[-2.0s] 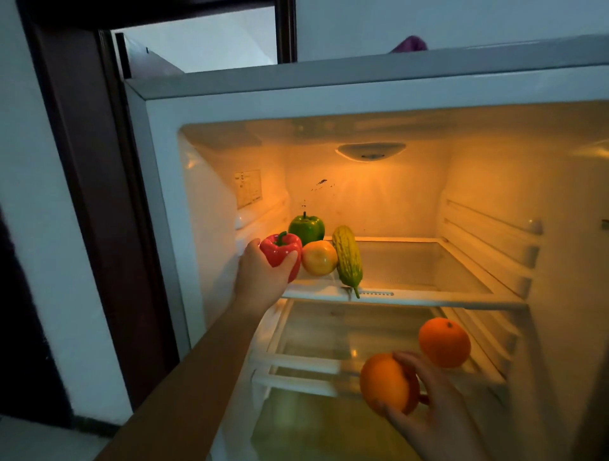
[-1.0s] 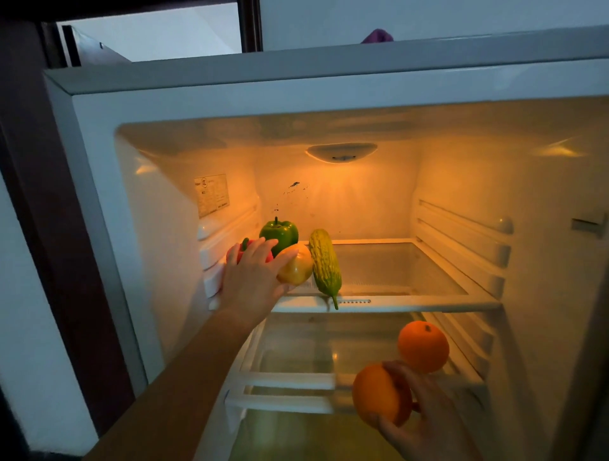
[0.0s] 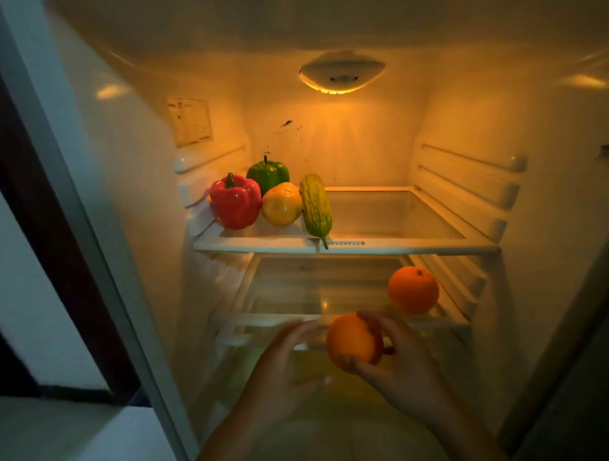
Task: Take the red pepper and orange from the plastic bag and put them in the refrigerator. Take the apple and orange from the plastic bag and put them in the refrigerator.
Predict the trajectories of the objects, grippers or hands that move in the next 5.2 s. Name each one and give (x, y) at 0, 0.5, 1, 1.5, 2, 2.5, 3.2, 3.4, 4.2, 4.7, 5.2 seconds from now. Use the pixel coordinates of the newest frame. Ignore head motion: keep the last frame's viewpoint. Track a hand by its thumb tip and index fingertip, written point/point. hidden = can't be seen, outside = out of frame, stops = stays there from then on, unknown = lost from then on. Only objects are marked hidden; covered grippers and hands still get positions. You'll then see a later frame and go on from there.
large orange: (354, 342) (330, 312) (266, 279) (262, 281) (250, 278) (248, 278) (246, 283) (246, 283) hidden hidden hidden
orange: (413, 290) (410, 287) (344, 279) (304, 278) (289, 279) (290, 279) (291, 283) (291, 283) hidden hidden hidden
left hand: (332, 384)/(323, 323) (342, 346)/(320, 293) (280, 295)/(249, 261) (270, 296)/(260, 261) (260, 294)/(246, 259) (258, 294)/(253, 260) (271, 364)/(254, 324) (287, 421)/(277, 383) unknown
right hand: (347, 362)/(354, 313) (389, 309)/(420, 275) (326, 297)/(352, 260) (298, 300)/(305, 261) (285, 301)/(293, 260) (284, 300)/(294, 259) (306, 381)/(307, 344) (320, 433)/(324, 398) unknown

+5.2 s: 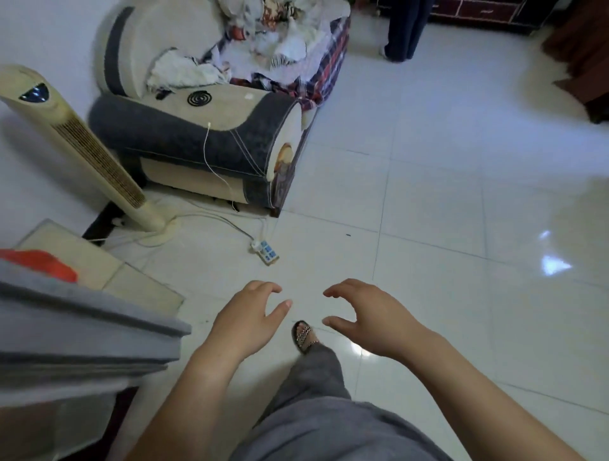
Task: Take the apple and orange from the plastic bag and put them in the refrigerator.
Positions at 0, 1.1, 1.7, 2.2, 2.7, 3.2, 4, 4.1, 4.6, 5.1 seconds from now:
yellow-green apple: hidden (8, 313) (8, 313) (8, 313) (8, 313) (8, 313) outside outside (18, 314) (13, 312)
left hand: (289, 299)/(281, 286) (109, 145)/(96, 155) outside outside outside outside (9, 304)/outside (7, 302)/outside (25, 298)/(1, 333) (21, 297)/outside
right hand: (321, 315)/(320, 289) (122, 136)/(105, 138) outside outside outside outside outside outside outside outside

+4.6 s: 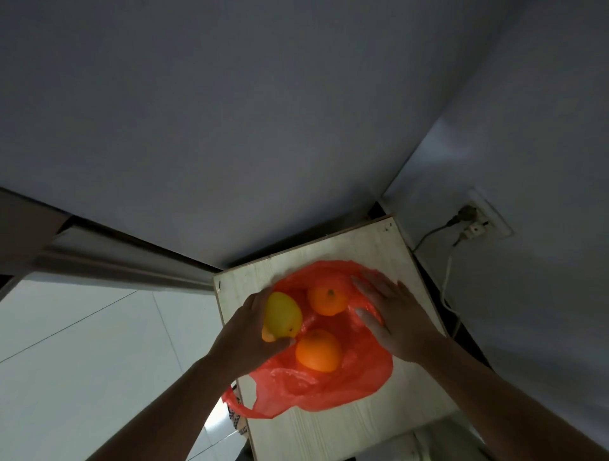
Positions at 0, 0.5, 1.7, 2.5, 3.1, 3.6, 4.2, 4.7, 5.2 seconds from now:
small orange: (328, 298) (324, 297) (336, 313) hidden hidden hidden hidden hidden hidden
right hand: (359, 308)/(353, 272) (319, 294)/(324, 263) (326, 334)/(337, 284) unknown

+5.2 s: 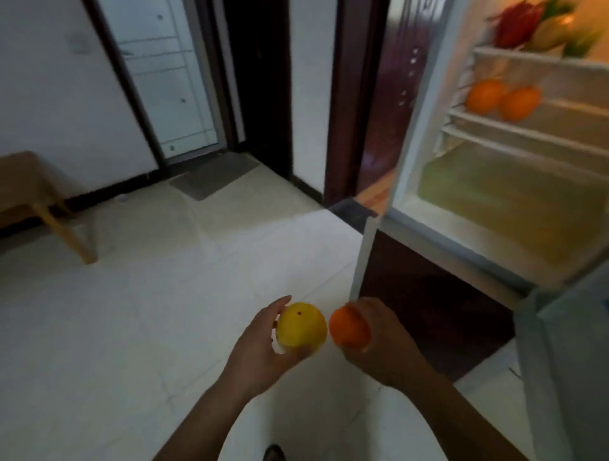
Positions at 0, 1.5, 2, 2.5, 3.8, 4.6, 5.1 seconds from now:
small orange: (350, 327) (565, 122) (542, 113) stops
yellow-green apple: (302, 328) (502, 114) (490, 101) (489, 107) (531, 121) (581, 124) (590, 125)
left hand: (313, 350)/(293, 294) (503, 120)/(512, 94) (491, 106)/(499, 80) (491, 110)/(499, 85) (512, 113)/(512, 108) (512, 112)/(522, 90) (498, 105)/(506, 83)
right hand: (338, 345)/(346, 301) (544, 127)/(578, 106) (523, 117)/(556, 94) (528, 121)/(557, 97) (516, 131)/(549, 107) (556, 124)/(603, 100) (564, 126)/outside

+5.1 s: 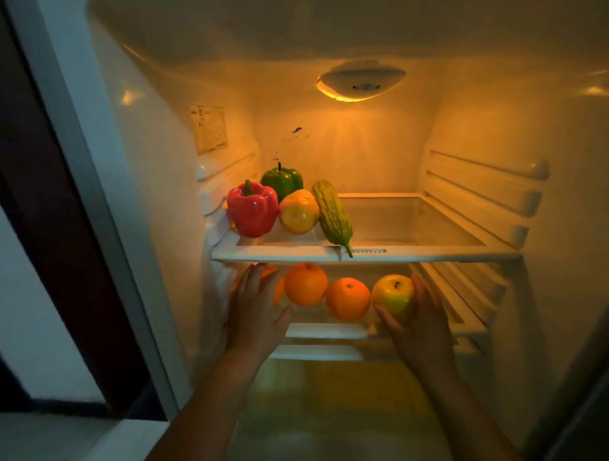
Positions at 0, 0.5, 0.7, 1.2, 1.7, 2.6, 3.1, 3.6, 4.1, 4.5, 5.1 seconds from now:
small orange: (347, 298) (347, 298) (347, 298) hidden hidden (341, 286) (342, 283) stops
yellow-green apple: (395, 298) (401, 297) (401, 297) (401, 297) (401, 297) (401, 297) (401, 297) (401, 297) (395, 299) (324, 310) (283, 298)
left hand: (291, 308)/(283, 272) (288, 320)/(278, 284) (288, 326)/(278, 289) (274, 301)/(265, 264) (279, 288)/(269, 255) (302, 320)/(300, 306) (302, 323)/(304, 312) (303, 327)/(301, 311) (305, 327)/(304, 313) (313, 310)/(305, 286) (292, 309)/(274, 279)
right hand: (377, 312)/(411, 275) (378, 323)/(418, 285) (337, 329)/(356, 290) (304, 301)/(312, 260) (312, 287)/(313, 258) (341, 302)/(335, 285) (338, 301)/(334, 281) (368, 312)/(368, 282) (378, 323)/(395, 280) (317, 335)/(327, 278) (334, 313)/(344, 266)

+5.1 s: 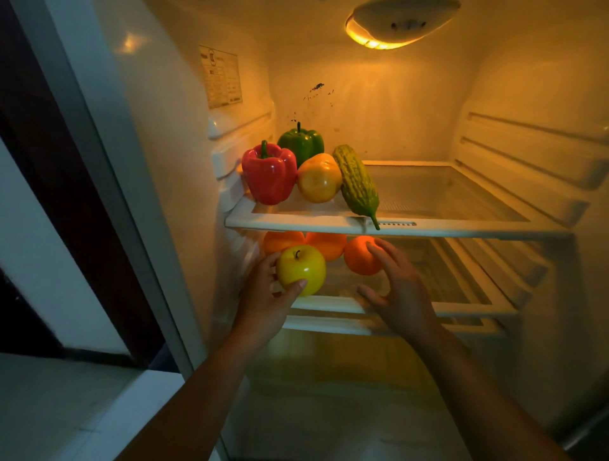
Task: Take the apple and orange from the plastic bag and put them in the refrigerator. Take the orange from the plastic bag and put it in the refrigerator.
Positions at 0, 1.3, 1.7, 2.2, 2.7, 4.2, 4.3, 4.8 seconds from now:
left hand: (310, 282)/(292, 250) (299, 280)/(272, 240) (302, 325)/(283, 291) outside/(332, 425) outside unknown
right hand: (353, 287)/(366, 240) (344, 296)/(351, 258) (357, 349)/(358, 307) outside outside unknown

